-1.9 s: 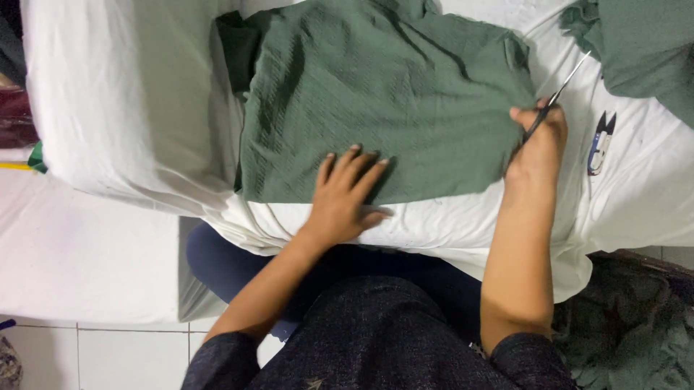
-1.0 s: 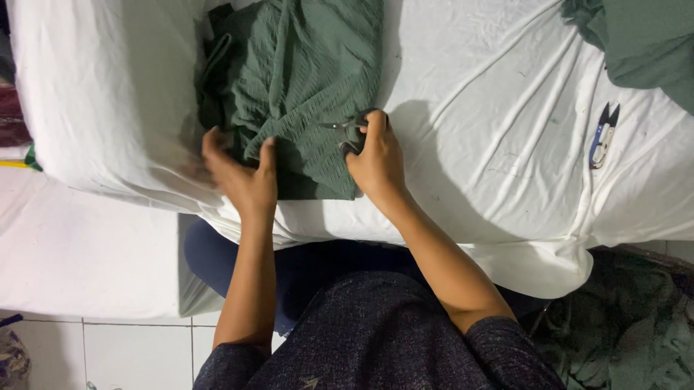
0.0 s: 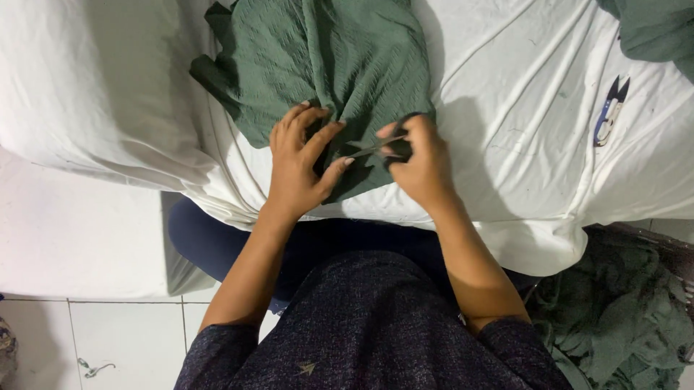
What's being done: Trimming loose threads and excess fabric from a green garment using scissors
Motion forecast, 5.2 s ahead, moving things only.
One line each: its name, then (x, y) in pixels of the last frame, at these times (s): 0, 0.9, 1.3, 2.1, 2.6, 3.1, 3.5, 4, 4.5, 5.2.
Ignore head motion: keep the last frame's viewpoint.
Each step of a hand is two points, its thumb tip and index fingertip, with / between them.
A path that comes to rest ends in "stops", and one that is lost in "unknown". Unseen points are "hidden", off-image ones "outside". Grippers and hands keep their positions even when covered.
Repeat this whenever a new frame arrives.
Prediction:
black-handled scissors: (382, 145) (427, 126) (331, 137) (358, 49) (299, 138) (345, 141) outside (408, 136) (338, 174) (519, 91)
green crinkled shirt: (323, 85) (327, 79) (331, 74) (329, 72) (328, 71) (341, 74) (331, 89) (339, 74) (343, 69) (383, 55)
left hand: (347, 153)/(341, 120) (327, 152)/(297, 112) (263, 76)/(225, 55) (269, 8)/(268, 17) (248, 107)/(249, 105) (315, 6)/outside (311, 14)/outside (305, 2)/outside (291, 10)/(268, 12) outside
right hand: (381, 148)/(390, 135) (409, 141)/(439, 122) (311, 160)/(347, 119) (340, 58)/(366, 48) (288, 154)/(316, 122) (342, 145)/(359, 126) (310, 0)/outside (401, 142)/(398, 143) (358, 164)/(357, 155) (486, 84)/(527, 84)

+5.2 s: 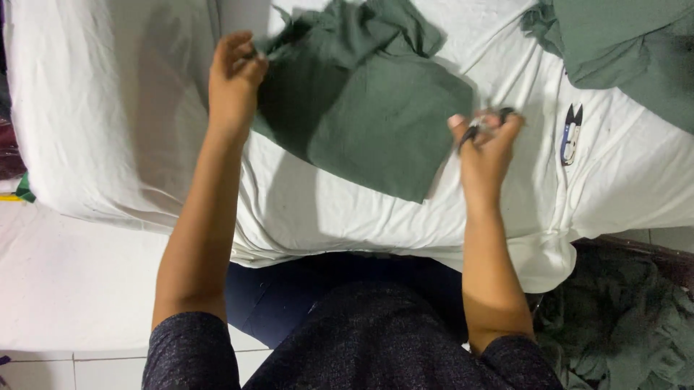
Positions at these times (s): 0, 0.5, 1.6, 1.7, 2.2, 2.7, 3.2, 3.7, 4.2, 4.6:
black-handled scissors: (483, 122) (477, 122) (442, 155) (437, 137) (455, 141) (441, 178) (418, 143) (395, 125) (435, 124) (433, 132)
green crinkled shirt: (363, 103) (371, 102) (366, 109) (368, 110) (367, 108) (373, 109) (374, 106) (361, 111) (366, 117) (363, 119)
left hand: (258, 57)/(245, 33) (281, 124)/(261, 95) (278, 115)/(284, 116) (281, 123)/(287, 131) (349, 174)/(345, 155) (374, 188)/(381, 158) (350, 176)/(344, 162) (327, 103)/(312, 70) (293, 99)/(293, 100) (312, 130)/(273, 102)
right hand: (453, 119)/(489, 117) (459, 136)/(486, 114) (424, 161)/(447, 151) (423, 143)/(440, 130) (427, 147)/(440, 146) (426, 188)/(440, 169) (407, 152)/(436, 131) (393, 132)/(413, 116) (422, 119)/(450, 108) (416, 135)/(453, 122)

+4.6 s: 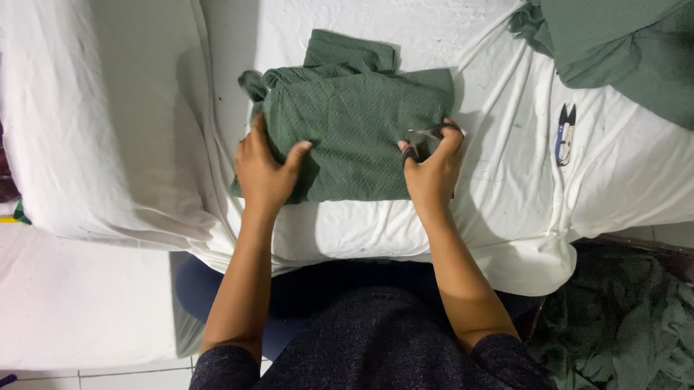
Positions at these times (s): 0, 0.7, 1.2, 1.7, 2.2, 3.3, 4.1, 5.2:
black-handled scissors: (423, 139) (403, 135) (403, 105) (387, 135) (387, 203) (492, 174) (614, 242) hidden
green crinkled shirt: (349, 130) (347, 133) (341, 135) (337, 136) (296, 212) (132, 271) stops
left hand: (301, 142)/(261, 116) (294, 137)/(279, 118) (315, 144)/(306, 130) (312, 171)/(251, 136) (246, 240)/(201, 210) (294, 199)/(297, 178) (355, 174)/(363, 164) (367, 181)/(368, 163)
right hand: (406, 142)/(442, 128) (393, 142)/(416, 122) (387, 112)/(409, 92) (374, 151)/(397, 117) (344, 214)/(367, 194) (459, 172)/(482, 154) (589, 227)/(633, 237) unknown

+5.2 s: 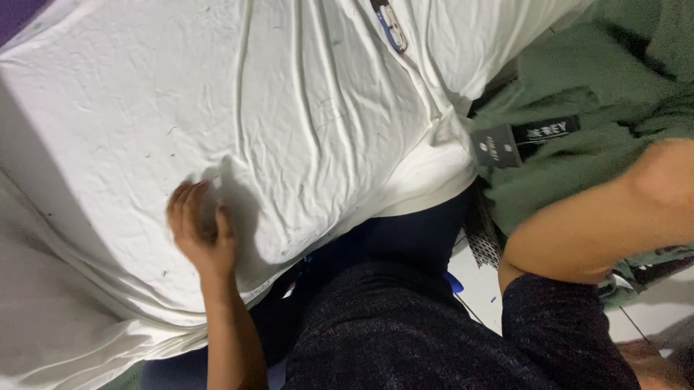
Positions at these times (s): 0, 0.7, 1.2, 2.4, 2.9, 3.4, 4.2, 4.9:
black-handled scissors: hidden (407, 184) (316, 97) (299, 185) (274, 152) (280, 180) (250, 201) (273, 235)
green crinkled shirt: hidden (275, 182) (141, 171) (188, 162) (149, 180) (169, 174) (181, 165) (194, 168)
left hand: (216, 201)/(206, 185) (224, 168)/(201, 140) outside (171, 210)/(168, 200) (98, 215)/(43, 210) (125, 211)/(89, 196) (208, 212)/(187, 187) (211, 221)/(192, 196)

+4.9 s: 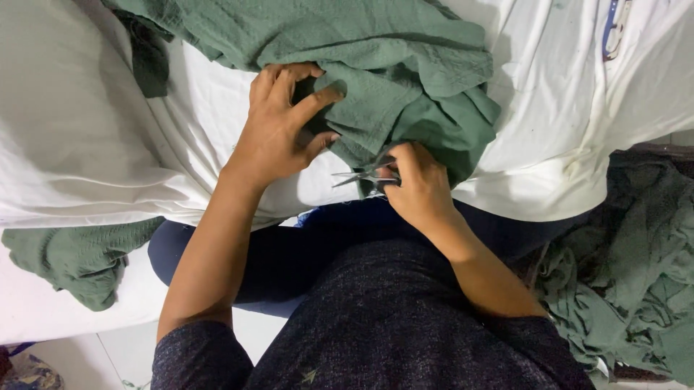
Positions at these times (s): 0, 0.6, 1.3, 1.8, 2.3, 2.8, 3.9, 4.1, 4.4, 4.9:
black-handled scissors: (369, 175) (441, 234) (430, 188) (426, 149) (386, 152) (399, 198) outside (489, 17) outside (507, 53)
green crinkled shirt: (347, 60) (345, 56) (355, 69) (335, 57) (329, 50) (340, 56) (299, 39) (290, 36) (300, 35) (290, 40)
left hand: (342, 131)/(339, 92) (335, 115)/(333, 84) (334, 111)/(331, 87) (247, 33)/(246, 26) (268, 108)/(278, 106) (327, 141)/(332, 107) (214, 79)/(222, 56) (140, 41)/(150, 27) (192, 58)/(147, 14) (202, 116)/(214, 88)
right hand: (385, 166)/(395, 160) (434, 247)/(437, 222) (403, 201)/(418, 187) (407, 160)/(433, 127) (384, 139)/(393, 130) (377, 215)/(388, 199) (473, 3)/outside (468, 28)/(497, 2) outside (509, 69)/(529, 36)

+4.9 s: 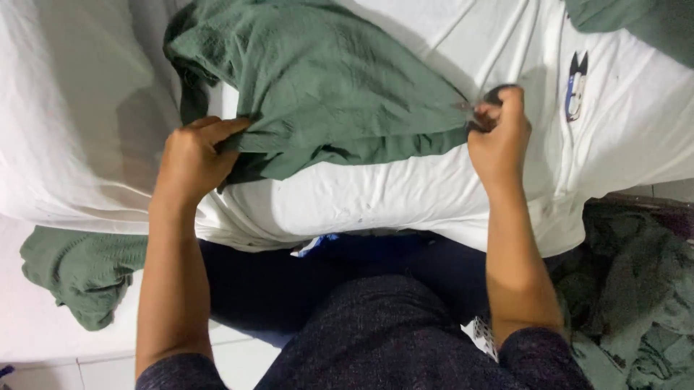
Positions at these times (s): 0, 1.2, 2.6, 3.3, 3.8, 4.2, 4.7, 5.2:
black-handled scissors: (479, 110) (473, 137) (456, 163) (465, 80) (401, 45) (457, 135) (391, 46) (469, 74)
green crinkled shirt: (309, 92) (295, 99) (310, 87) (323, 81) stops
left hand: (232, 145)/(245, 124) (171, 122)/(189, 102) (275, 166)/(281, 144) (340, 183)/(327, 106) (362, 88)/(355, 45) (359, 103)/(349, 58) (362, 147)/(351, 101) (350, 174)/(349, 140)
right hand: (482, 123)/(494, 98) (454, 139)/(476, 129) (425, 161)/(450, 155) (431, 69)/(460, 67) (409, 61)/(415, 39) (429, 138)/(447, 122) (409, 62)/(410, 36) (445, 68)/(460, 72)

